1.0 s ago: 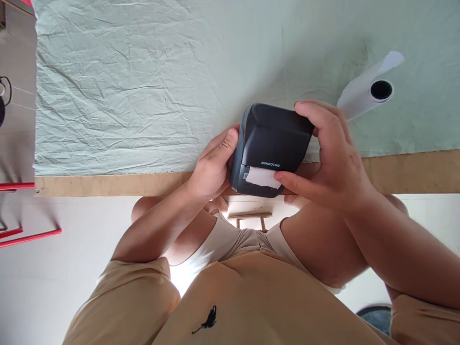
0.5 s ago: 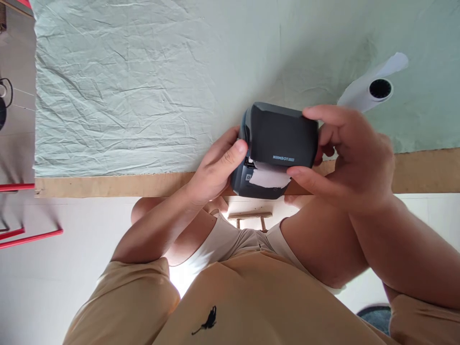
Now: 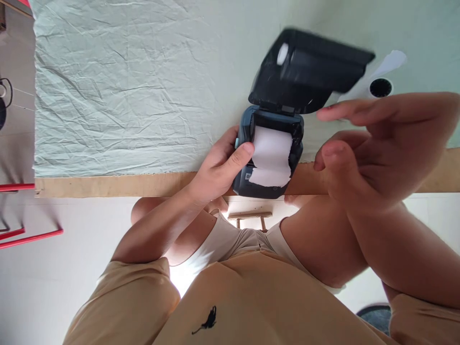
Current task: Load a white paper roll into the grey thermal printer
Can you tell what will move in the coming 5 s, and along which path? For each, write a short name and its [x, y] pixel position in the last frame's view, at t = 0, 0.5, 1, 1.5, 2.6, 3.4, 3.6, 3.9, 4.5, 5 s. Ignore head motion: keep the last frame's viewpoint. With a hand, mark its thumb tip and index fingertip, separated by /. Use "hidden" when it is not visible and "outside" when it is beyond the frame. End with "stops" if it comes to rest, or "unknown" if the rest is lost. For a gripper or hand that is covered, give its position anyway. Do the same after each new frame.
thick white paper roll: [272, 151] [271, 151] [278, 151] [358, 123] [324, 123] stops
thin white paper roll: [374, 89] [374, 89] [374, 89] [374, 89] [360, 97] [368, 98] [369, 98] [389, 90] [295, 144] [270, 145]
left hand: [260, 137]/[257, 141] [262, 145]/[260, 146] [249, 134]/[262, 143] [253, 130]/[260, 146] [249, 143]/[263, 143] [249, 141]/[261, 145] [247, 141]/[261, 144] [245, 142]/[262, 142] [242, 145]/[261, 144] [243, 150]/[263, 140]
right hand: [315, 146]/[323, 135] [283, 146]/[271, 136] [278, 155]/[267, 143] [309, 132]/[321, 123] [336, 121]/[363, 71] [342, 120]/[360, 71] [339, 119]/[358, 69] [333, 110]/[381, 51] [286, 145]/[275, 137] [285, 140]/[275, 152]

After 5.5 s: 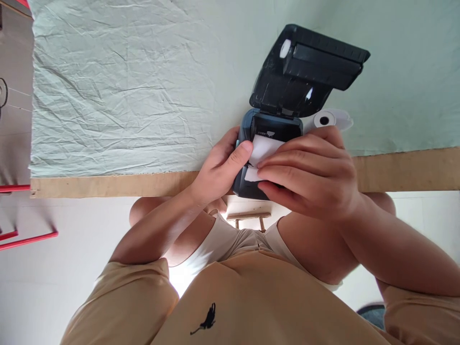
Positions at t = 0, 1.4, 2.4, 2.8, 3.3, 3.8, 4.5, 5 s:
dark grey thermal printer: [270, 142] [273, 140] [268, 147] [264, 146] [265, 146] [271, 143] [274, 152] [272, 145]
thin white paper roll: [266, 151] [272, 157] [263, 176] [263, 176] [263, 176] [263, 176] [277, 155] [340, 118]
left hand: [241, 144]/[258, 147] [266, 180]/[242, 106] [245, 143]/[256, 123] [217, 108]/[249, 133] unknown
right hand: [258, 171]/[264, 180] [317, 137]/[324, 126] [265, 155]/[279, 120] [275, 156]/[281, 118] [267, 162]/[287, 121] [309, 144]/[301, 137] [284, 155]/[273, 146] unknown

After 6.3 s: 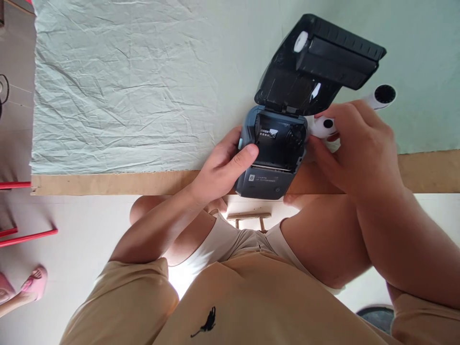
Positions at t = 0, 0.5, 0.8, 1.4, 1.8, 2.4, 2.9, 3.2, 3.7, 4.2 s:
dark grey thermal printer: [275, 144] [275, 143] [275, 144] [274, 143] [275, 143] [276, 143] [275, 143] [273, 143] [273, 144] [275, 154]
thick white paper roll: [323, 127] [321, 131] [320, 128] [318, 127] [347, 133] [282, 141] [271, 154] [270, 153] [274, 159] [267, 180]
left hand: [245, 151]/[263, 146] [251, 148]/[261, 146] [251, 149]/[263, 143] [244, 150]/[262, 144] [248, 149]/[263, 143] [252, 165]/[261, 151] [252, 149]/[264, 135] [263, 173]/[257, 101] [274, 186]/[252, 101] [260, 166]/[260, 107]
right hand: [309, 138]/[305, 119] [305, 146]/[298, 124] [307, 145]/[301, 119] [300, 138]/[296, 119] [305, 144]/[307, 103] [291, 138]/[280, 147] [267, 183]/[268, 172] [276, 181]/[268, 172] [307, 151]/[331, 101] [280, 160]/[285, 115]

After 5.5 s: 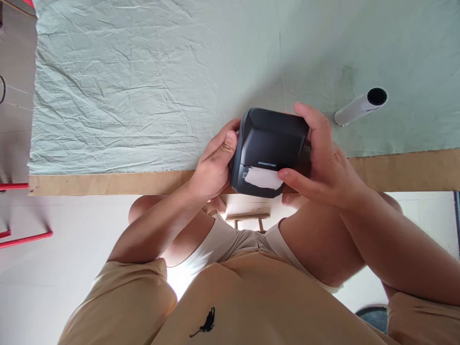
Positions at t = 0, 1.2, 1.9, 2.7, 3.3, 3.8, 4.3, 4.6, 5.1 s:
dark grey thermal printer: [269, 151] [281, 155] [280, 157] [279, 155] [273, 144] stops
thick white paper roll: [263, 178] [280, 164] [286, 170] [359, 128] [326, 142] [316, 136] stops
thin white paper roll: [362, 105] [362, 105] [362, 105] [362, 105] [362, 105] [362, 105] [360, 105] [355, 111] [377, 98]
left hand: [224, 123]/[259, 129] [257, 178]/[278, 137] [258, 171]/[282, 137] [260, 161]/[271, 135] [249, 142]/[258, 124] [248, 142]/[259, 125] [249, 142]/[258, 125] [249, 143]/[258, 123] [249, 143]/[258, 127]
right hand: [276, 171]/[285, 107] [299, 140]/[287, 147] [291, 166]/[285, 159] [337, 153]/[314, 124] [299, 149]/[307, 139] [300, 152]/[300, 121] [333, 119]/[352, 87] [335, 126]/[338, 94] [345, 115]/[374, 69]

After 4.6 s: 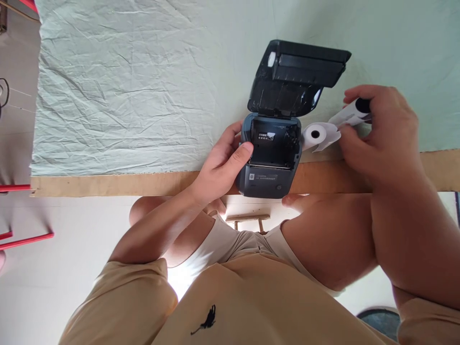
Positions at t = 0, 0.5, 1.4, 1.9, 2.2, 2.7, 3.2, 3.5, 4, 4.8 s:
thin white paper roll: [352, 112] [372, 100] [272, 149] [272, 156] [270, 159] [269, 176] stops
left hand: [247, 145]/[256, 125] [246, 145]/[256, 128] [245, 169]/[264, 129] [253, 188]/[248, 110] [261, 191]/[247, 109] [259, 191]/[247, 112] [255, 171]/[258, 127] [238, 155]/[250, 111] [231, 124]/[248, 141] [250, 130]/[255, 141]
right hand: [333, 127]/[336, 95] [341, 116]/[370, 71] [280, 144]/[277, 160] [304, 156]/[304, 139] [309, 152]/[359, 59] [314, 151]/[300, 123] [279, 154]/[283, 125] [278, 156]/[286, 119] [261, 166]/[285, 114] [280, 164]/[297, 140]

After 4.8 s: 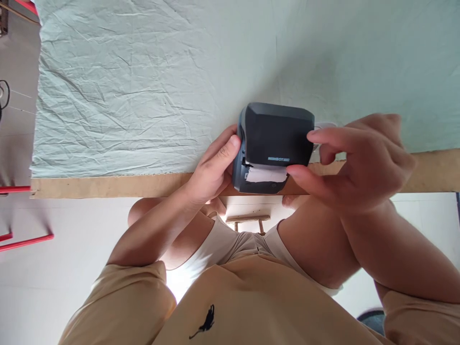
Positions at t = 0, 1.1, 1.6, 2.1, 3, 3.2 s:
dark grey thermal printer: [272, 148] [278, 154] [276, 152] stops
thick white paper roll: [323, 129] [323, 129] [323, 129] [323, 129] [315, 135] [319, 131]
thin white paper roll: [266, 173] [280, 157] [343, 128] [408, 99] [377, 106] [377, 106]
left hand: [251, 131]/[256, 141] [261, 178]/[272, 152] [261, 161]/[266, 149] [257, 156]/[263, 145] [250, 156]/[262, 142] [252, 156]/[262, 143]
right hand: [281, 165]/[298, 141] [289, 152]/[276, 149] unknown

